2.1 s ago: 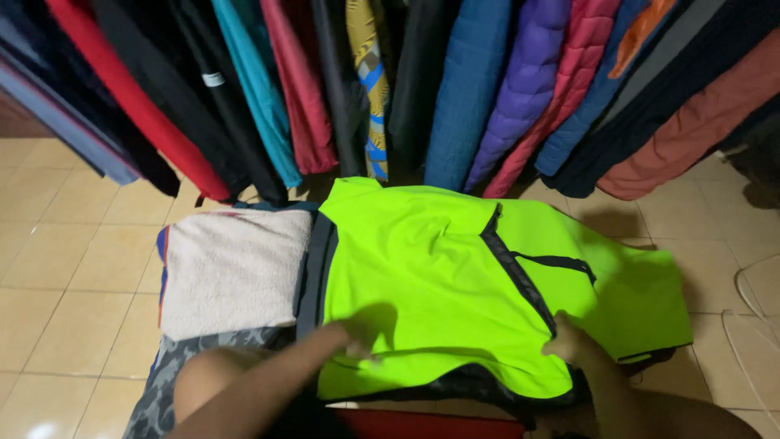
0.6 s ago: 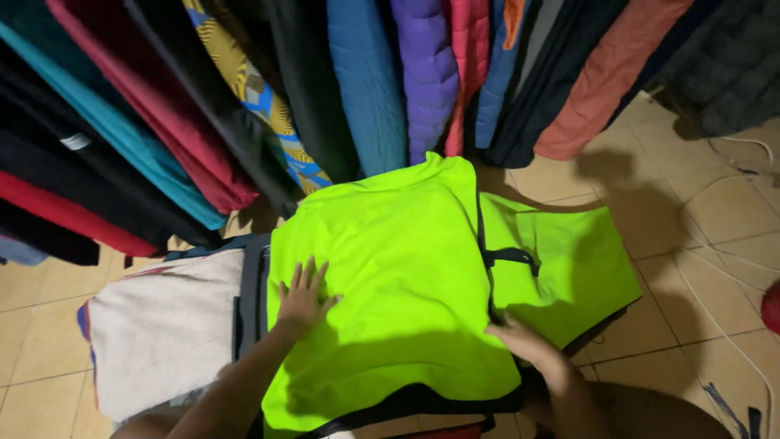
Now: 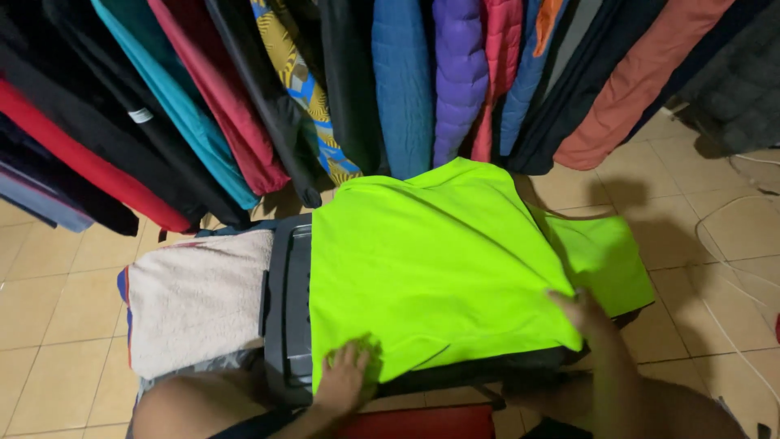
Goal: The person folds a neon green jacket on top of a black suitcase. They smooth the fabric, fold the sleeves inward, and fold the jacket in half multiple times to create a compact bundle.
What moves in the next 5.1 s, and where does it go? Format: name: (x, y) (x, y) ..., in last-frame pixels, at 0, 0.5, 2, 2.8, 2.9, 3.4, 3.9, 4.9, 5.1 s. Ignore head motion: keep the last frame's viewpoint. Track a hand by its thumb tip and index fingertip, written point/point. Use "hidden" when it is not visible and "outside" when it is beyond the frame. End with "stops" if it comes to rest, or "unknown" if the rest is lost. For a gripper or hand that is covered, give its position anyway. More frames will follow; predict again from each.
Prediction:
neon green jacket with black trim: (453, 274) (462, 278) (453, 275) (432, 273) (437, 272) (432, 272) (411, 269) (384, 283) (385, 281)
left hand: (368, 384)/(367, 349) (305, 357)/(311, 336) (358, 359)/(342, 331) (278, 313)/(259, 303) (303, 317)/(275, 306) (255, 313)/(249, 295) (198, 319)/(204, 303) (163, 326)/(159, 309) (169, 322)/(166, 307)
right hand: (549, 293)/(571, 296) (611, 268)/(614, 254) (605, 304)/(591, 269) (536, 307)/(556, 281) (533, 303)/(544, 293) (566, 295)/(572, 264) (536, 329)/(536, 297) (534, 387)/(536, 391) (489, 354)/(503, 368)

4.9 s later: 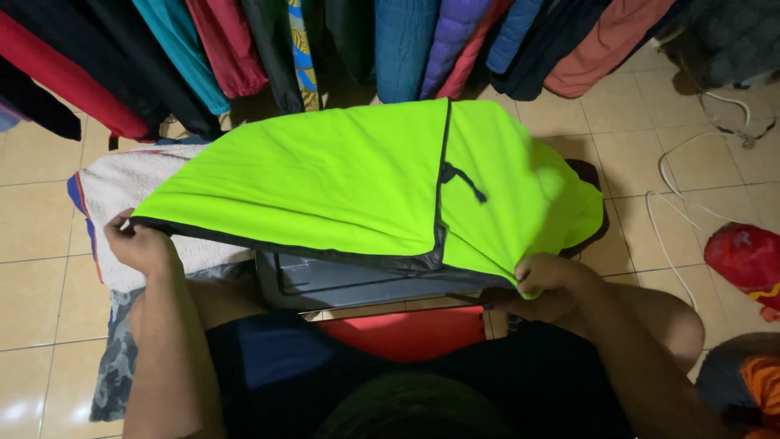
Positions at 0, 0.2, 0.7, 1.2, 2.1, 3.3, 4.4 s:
neon green jacket with black trim: (384, 193) (385, 192) (397, 184) (408, 187) (467, 168) (391, 197) (410, 186)
left hand: (137, 234)/(129, 215) (143, 230)/(137, 214) (160, 222)/(155, 207) (223, 230)/(207, 207) (250, 210)/(252, 193) (190, 250)/(189, 231) (207, 217)/(206, 201)
right hand: (524, 291)/(525, 294) (484, 263)/(496, 275) (441, 212)/(448, 205) (491, 196)/(498, 190) (620, 159)/(649, 123) (471, 162)/(477, 154) (572, 189)/(574, 183)

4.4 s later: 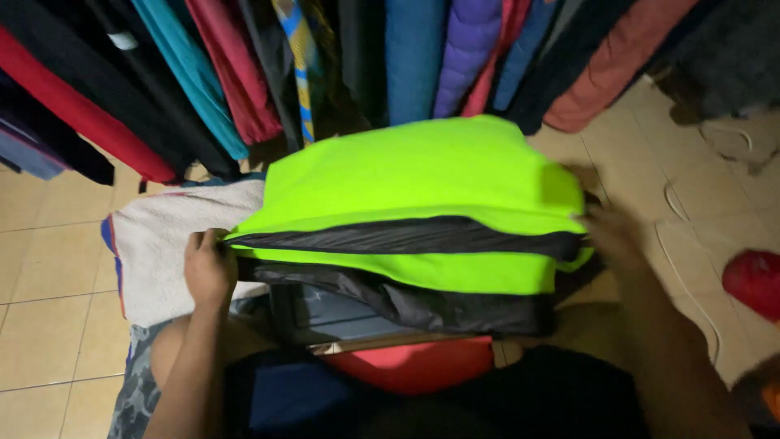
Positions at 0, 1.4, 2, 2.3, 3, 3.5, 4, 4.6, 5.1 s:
neon green jacket with black trim: (414, 219) (410, 223) (400, 229) (402, 225) (402, 228) (414, 226) (407, 222) (390, 221) (395, 226)
left hand: (226, 253)/(226, 238) (246, 256)/(239, 266) (206, 273)/(201, 270) (225, 275)/(216, 273) (214, 262)/(206, 263) (209, 270)/(211, 249) (238, 265)/(226, 250) (152, 221)/(154, 221) (198, 261)/(196, 243)
right hand: (571, 219)/(573, 213) (546, 299)/(555, 287) (532, 339)/(532, 336) (511, 300)/(522, 309) (518, 327)/(522, 311) (583, 292)/(579, 273) (539, 302)/(543, 294) (532, 310)/(541, 300) (539, 300)/(533, 291)

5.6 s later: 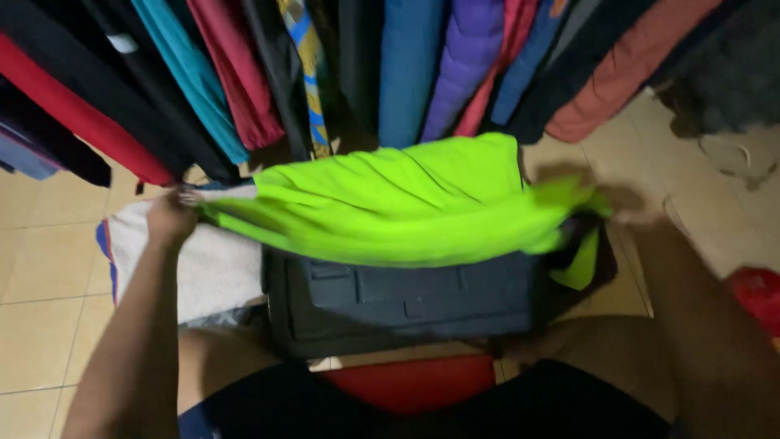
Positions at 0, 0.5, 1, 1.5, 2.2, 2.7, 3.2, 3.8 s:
neon green jacket with black trim: (408, 205) (395, 163) (392, 230) (404, 229) (410, 228) (395, 230) (393, 228) (401, 224)
left hand: (194, 195)/(191, 191) (143, 232)/(156, 216) (201, 306)/(214, 290) (227, 301)/(223, 287) (227, 301)/(230, 291) (189, 295)/(194, 279) (212, 286)/(205, 275) (215, 283)/(216, 260)
right hand: (596, 221)/(583, 212) (621, 179)/(643, 188) (560, 268)/(559, 270) (566, 236)/(580, 237) (584, 256)/(589, 252) (562, 268)/(561, 267) (553, 262)/(557, 264) (564, 268)/(559, 253)

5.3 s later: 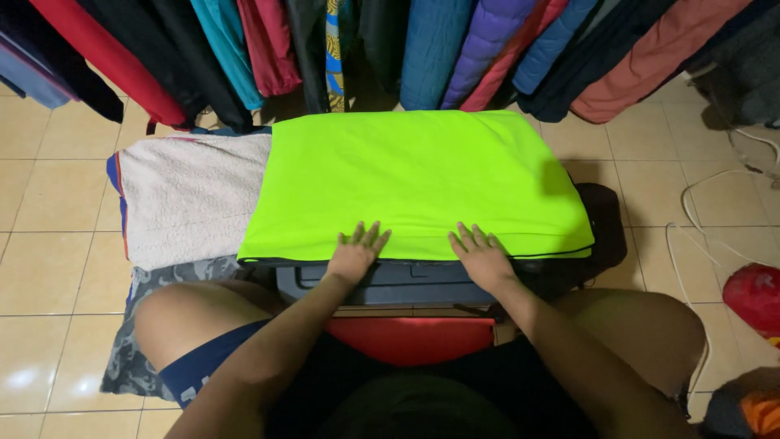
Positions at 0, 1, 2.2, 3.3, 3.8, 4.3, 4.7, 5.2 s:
neon green jacket with black trim: (412, 189) (412, 217) (415, 198) (410, 181) (411, 202) (410, 198) (411, 198) (409, 190)
left hand: (363, 260)/(386, 235) (271, 318)/(262, 311) (278, 146)/(261, 149) (262, 131)/(280, 117) (257, 156)/(276, 142) (247, 123)/(260, 115) (260, 126)/(258, 118) (465, 152)/(466, 121)
right hand: (475, 262)/(451, 235) (591, 304)/(595, 313) (532, 132)/(541, 133) (571, 213)/(571, 223) (516, 216)/(515, 204) (562, 185)/(558, 192) (548, 146)/(552, 177) (503, 204)/(478, 191)

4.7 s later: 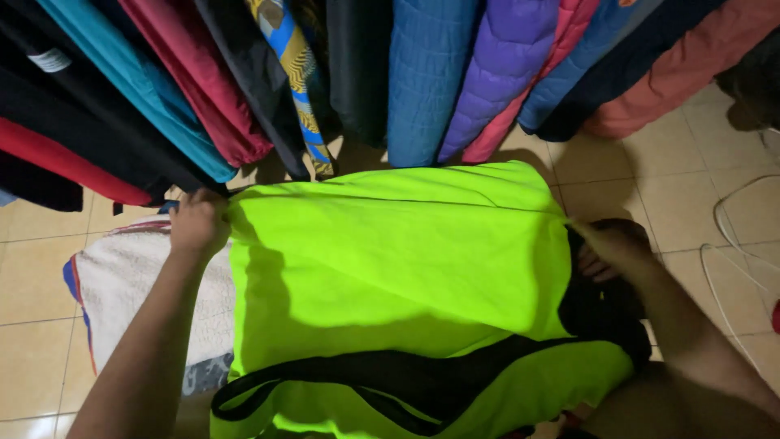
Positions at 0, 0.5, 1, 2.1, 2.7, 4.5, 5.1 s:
neon green jacket with black trim: (408, 293) (405, 302) (425, 289) (447, 272) (441, 276) (438, 158) (424, 306)
left hand: (224, 218)/(222, 207) (469, 246)/(467, 203) (514, 166)/(517, 168) (519, 139)/(514, 132) (516, 294)/(517, 269) (96, 294)/(98, 293) outside/(255, 411)
right hand: (569, 221)/(576, 252) (522, 316)/(490, 297) (574, 323)/(571, 315) (619, 382)/(605, 356) (620, 330)/(630, 329) (772, 214)/(760, 195) (632, 385)/(648, 386)

